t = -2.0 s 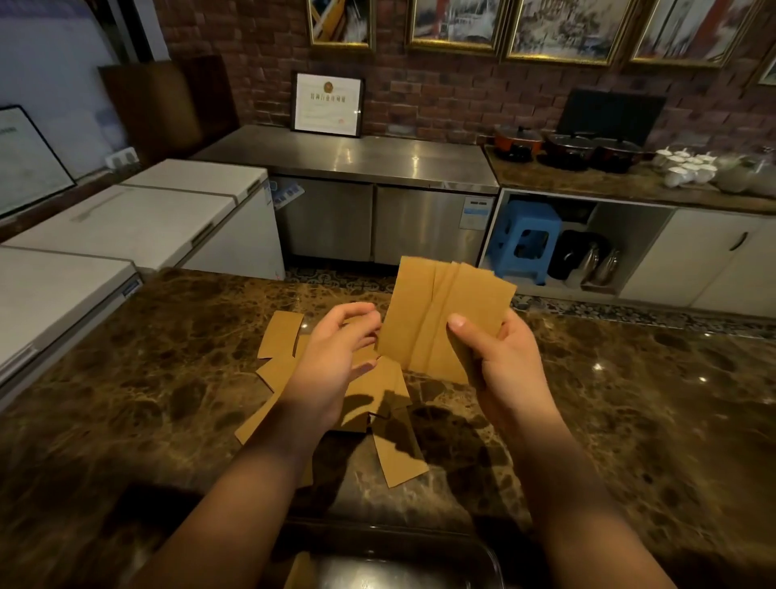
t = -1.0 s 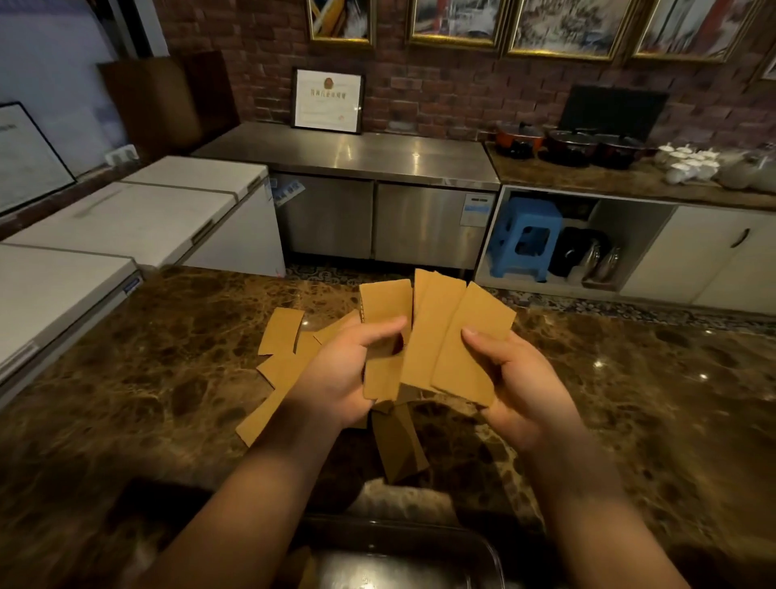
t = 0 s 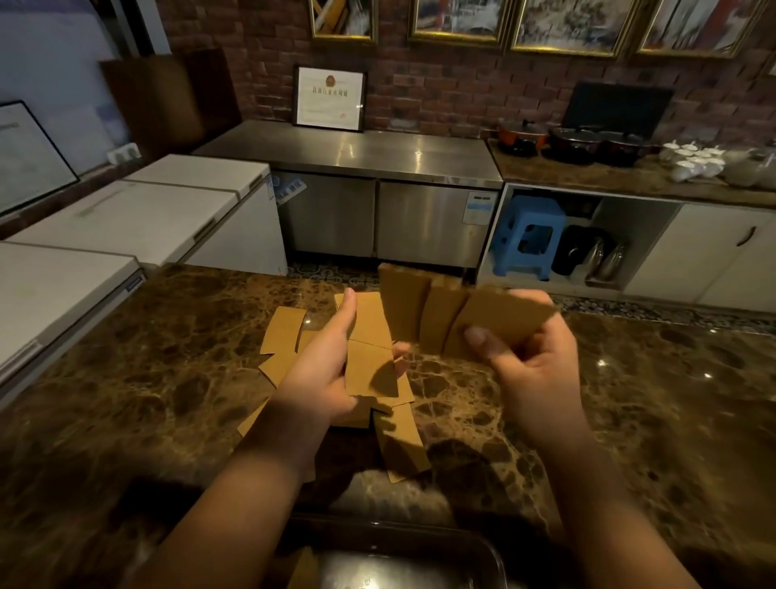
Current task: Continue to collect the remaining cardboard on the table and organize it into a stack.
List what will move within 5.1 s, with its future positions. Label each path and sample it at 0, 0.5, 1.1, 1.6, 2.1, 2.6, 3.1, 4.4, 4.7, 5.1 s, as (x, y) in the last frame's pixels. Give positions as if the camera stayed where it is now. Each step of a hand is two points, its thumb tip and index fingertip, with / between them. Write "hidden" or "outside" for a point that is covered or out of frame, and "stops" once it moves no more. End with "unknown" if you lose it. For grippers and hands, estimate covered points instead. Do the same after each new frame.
stack of brown cardboard sleeves: (370, 346) (367, 325) (381, 322) (397, 373) (395, 377) (373, 345) (396, 352) (400, 353) (379, 366) (307, 360)
left hand: (360, 286)/(390, 318) (378, 321)/(382, 310) (390, 315)/(367, 297) (384, 298)/(422, 327) (401, 382)/(438, 341) (388, 307)/(384, 299) (390, 302)/(399, 294) (386, 310)/(413, 322) (390, 347)/(391, 330) (307, 327)/(312, 320)
right hand: (465, 328)/(492, 293) (464, 374)/(431, 355) (437, 361)/(445, 340) (468, 337)/(455, 310) (455, 301)/(452, 282) (459, 313)/(461, 292) (432, 315)/(433, 297) (422, 346)/(437, 321) (384, 356)/(400, 335) (363, 382)/(397, 408)

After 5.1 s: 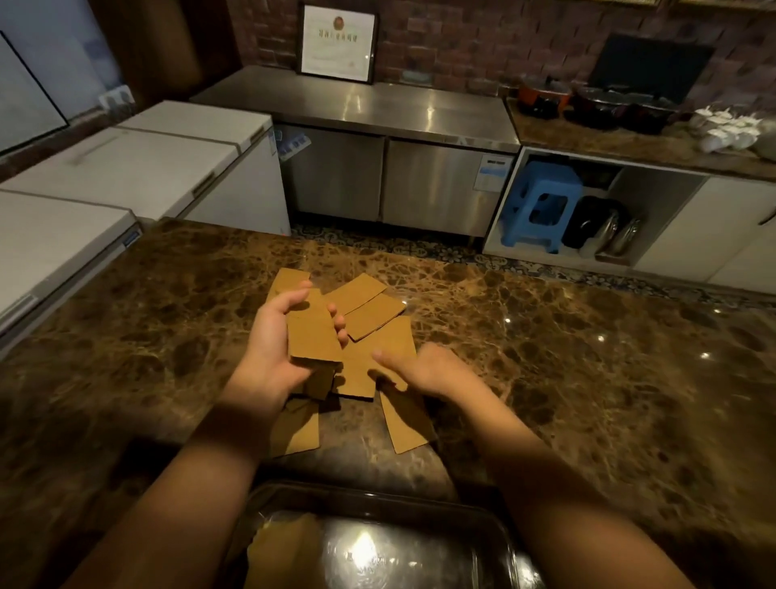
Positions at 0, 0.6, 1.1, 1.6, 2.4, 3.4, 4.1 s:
stack of brown cardboard sleeves: (312, 325) (322, 316) (385, 305) (388, 298) (383, 314) (302, 309) (332, 307)
few brown cardboard sleeves: (378, 350) (391, 336) (459, 302) (465, 301) (457, 303) hidden hidden
pair of brown cardboard sleeves: (406, 419) (406, 419) (406, 419) (406, 419) (406, 419) (399, 391) (415, 338)
left hand: (313, 291)/(318, 283) (324, 284)/(325, 267) (399, 271)/(396, 242) (401, 262)/(382, 230) (373, 260)/(393, 249) (292, 260)/(308, 256) (324, 261)/(329, 247)
right hand: (370, 350)/(404, 378) (402, 325)/(398, 322) (469, 290)/(462, 276) (475, 279)/(465, 262) (465, 286)/(463, 268) (388, 348)/(438, 382) (409, 342)/(416, 316)

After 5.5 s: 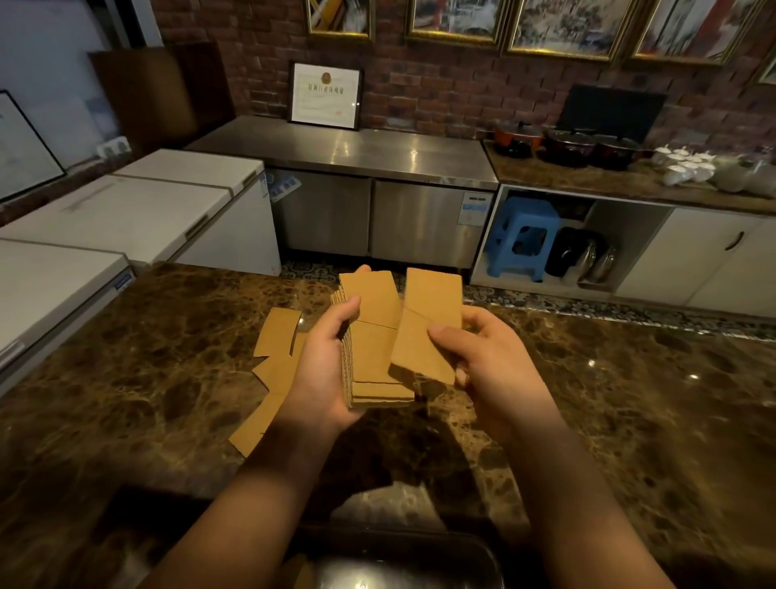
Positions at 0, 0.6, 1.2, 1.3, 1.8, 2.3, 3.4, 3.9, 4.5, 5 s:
stack of brown cardboard sleeves: (373, 340) (285, 399) (246, 392) (242, 389) (258, 387) (359, 363) (356, 367) (353, 368) (391, 375) (426, 343)
pair of brown cardboard sleeves: (339, 327) (339, 327) (320, 335) (319, 334) (357, 327) (430, 349) (406, 349) (424, 366) hidden hidden
left hand: (357, 295)/(380, 276) (292, 374)/(312, 352) (252, 355)/(263, 331) (246, 350)/(255, 328) (259, 353)/(263, 327) (368, 335)/(354, 296) (350, 326)/(349, 298) (348, 327)/(355, 299) (400, 354)/(394, 305) (441, 347)/(409, 272)
right hand: (431, 323)/(430, 306) (340, 354)/(350, 350) (352, 349)/(322, 315) (345, 348)/(325, 318) (371, 341)/(373, 326) (426, 345)/(432, 318) (423, 366)/(417, 342) (426, 366)/(429, 348) (426, 364)/(390, 338) (436, 378)/(417, 359)

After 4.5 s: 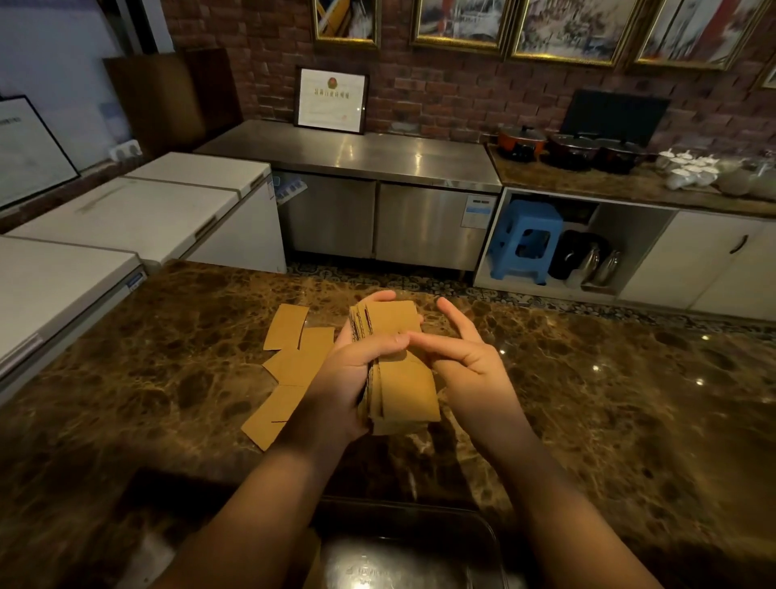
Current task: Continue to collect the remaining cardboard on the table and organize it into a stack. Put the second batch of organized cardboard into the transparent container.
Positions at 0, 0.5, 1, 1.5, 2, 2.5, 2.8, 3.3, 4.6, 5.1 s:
stack of brown cardboard sleeves: (398, 362) (431, 334) (460, 380) (447, 403) (456, 402) (454, 406) (468, 380) (506, 390) outside outside
left hand: (407, 342)/(400, 297) (445, 336)/(415, 265) (432, 336)/(440, 354) (430, 372)/(442, 366) (431, 362)/(444, 357) (430, 372)/(445, 371) (458, 379)/(450, 339) (476, 428)/(479, 352) (230, 582)/(262, 519) outside/(272, 518)
right hand: (431, 352)/(398, 325) (440, 365)/(423, 349) (456, 393)/(478, 363) (474, 389)/(473, 369) (500, 375)/(486, 363) (451, 420)/(458, 386) (465, 406)/(478, 374) (488, 459)/(489, 382) outside/(371, 574) outside/(346, 555)

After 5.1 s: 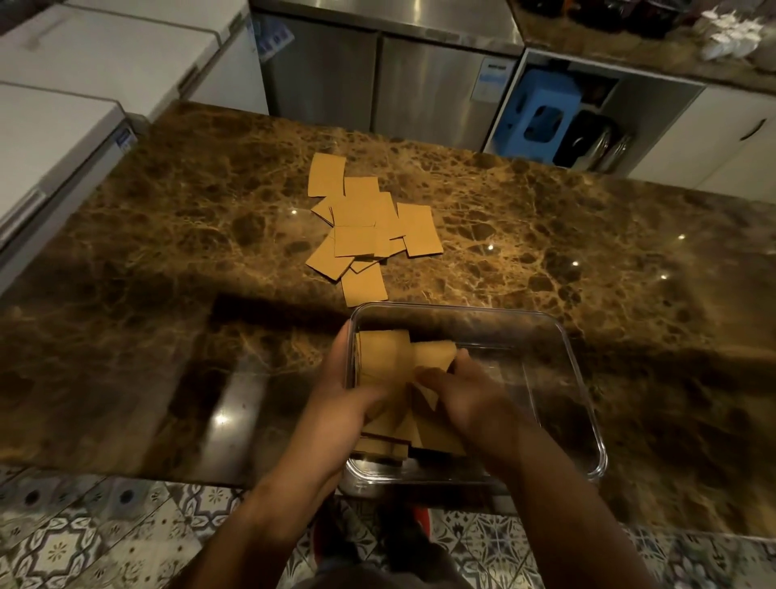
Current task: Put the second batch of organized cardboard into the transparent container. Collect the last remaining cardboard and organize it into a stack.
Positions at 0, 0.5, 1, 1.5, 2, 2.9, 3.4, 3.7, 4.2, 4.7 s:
stack of brown cardboard sleeves: (434, 396) (436, 395) (441, 341) stops
bunch of brown cardboard sleeves: (360, 223) (360, 223) (360, 223) (365, 220) (381, 226) (453, 133) (435, 128) (459, 136) (444, 129) (433, 152)
left hand: (385, 389)/(379, 311) (374, 401)/(368, 303) (326, 268)/(315, 242) (339, 215)/(345, 216) (354, 201)/(331, 194) (411, 79)/(423, 92) (423, 94)/(462, 99) (488, 100)/(467, 99) (460, 113)/(444, 106) (447, 107)/(452, 107)
right hand: (410, 370)/(429, 351) (418, 361)/(417, 349) (479, 268)/(464, 265) (381, 206)/(396, 219) (384, 213)/(393, 201) (533, 126)/(513, 108) (519, 133)/(514, 111) (520, 124)/(517, 98) (532, 121)/(532, 99) (531, 114)/(528, 96)

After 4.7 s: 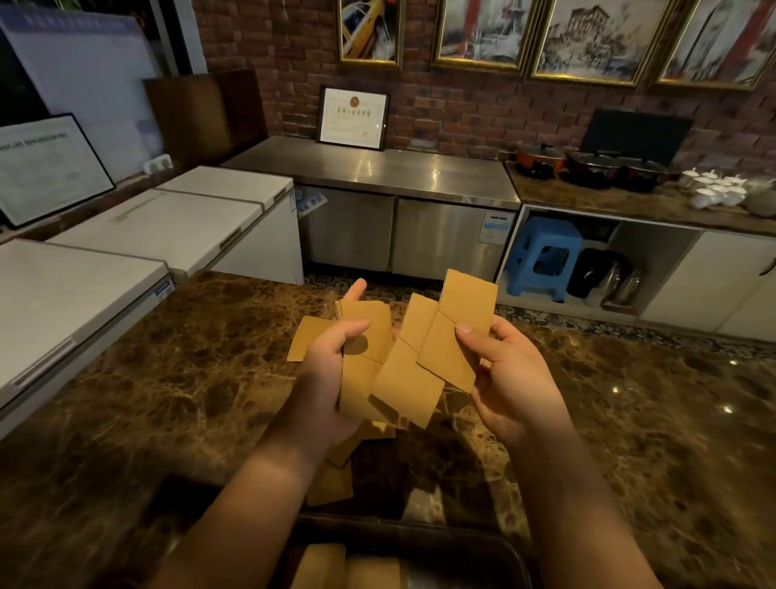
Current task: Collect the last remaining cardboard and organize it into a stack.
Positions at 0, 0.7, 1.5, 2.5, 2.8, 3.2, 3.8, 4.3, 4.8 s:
bunch of brown cardboard sleeves: (366, 359) (368, 350) (265, 399) (313, 395) (328, 366) (347, 362) (259, 397) (269, 396) (318, 356)
brown cardboard sleeve: (369, 413) (369, 413) (369, 413) (413, 366) (359, 343) hidden hidden hidden hidden
two brown cardboard sleeves: hidden hidden (329, 373) (329, 373) (329, 373) (329, 373) (329, 373) (328, 367) (373, 324)
left hand: (374, 326)/(388, 317) (368, 321)/(384, 291) (275, 382)/(266, 339) (318, 371)/(312, 339) (318, 337)/(315, 312) (351, 344)/(347, 314) (256, 365)/(260, 345) (267, 368)/(263, 347) (332, 324)/(324, 296)
right hand: (457, 328)/(456, 310) (439, 331)/(452, 308) (376, 365)/(389, 375) (404, 372)/(397, 367) (383, 346)/(366, 345) (347, 370)/(370, 320) (352, 368)/(376, 383) (324, 368)/(342, 358) (387, 322)/(390, 308)

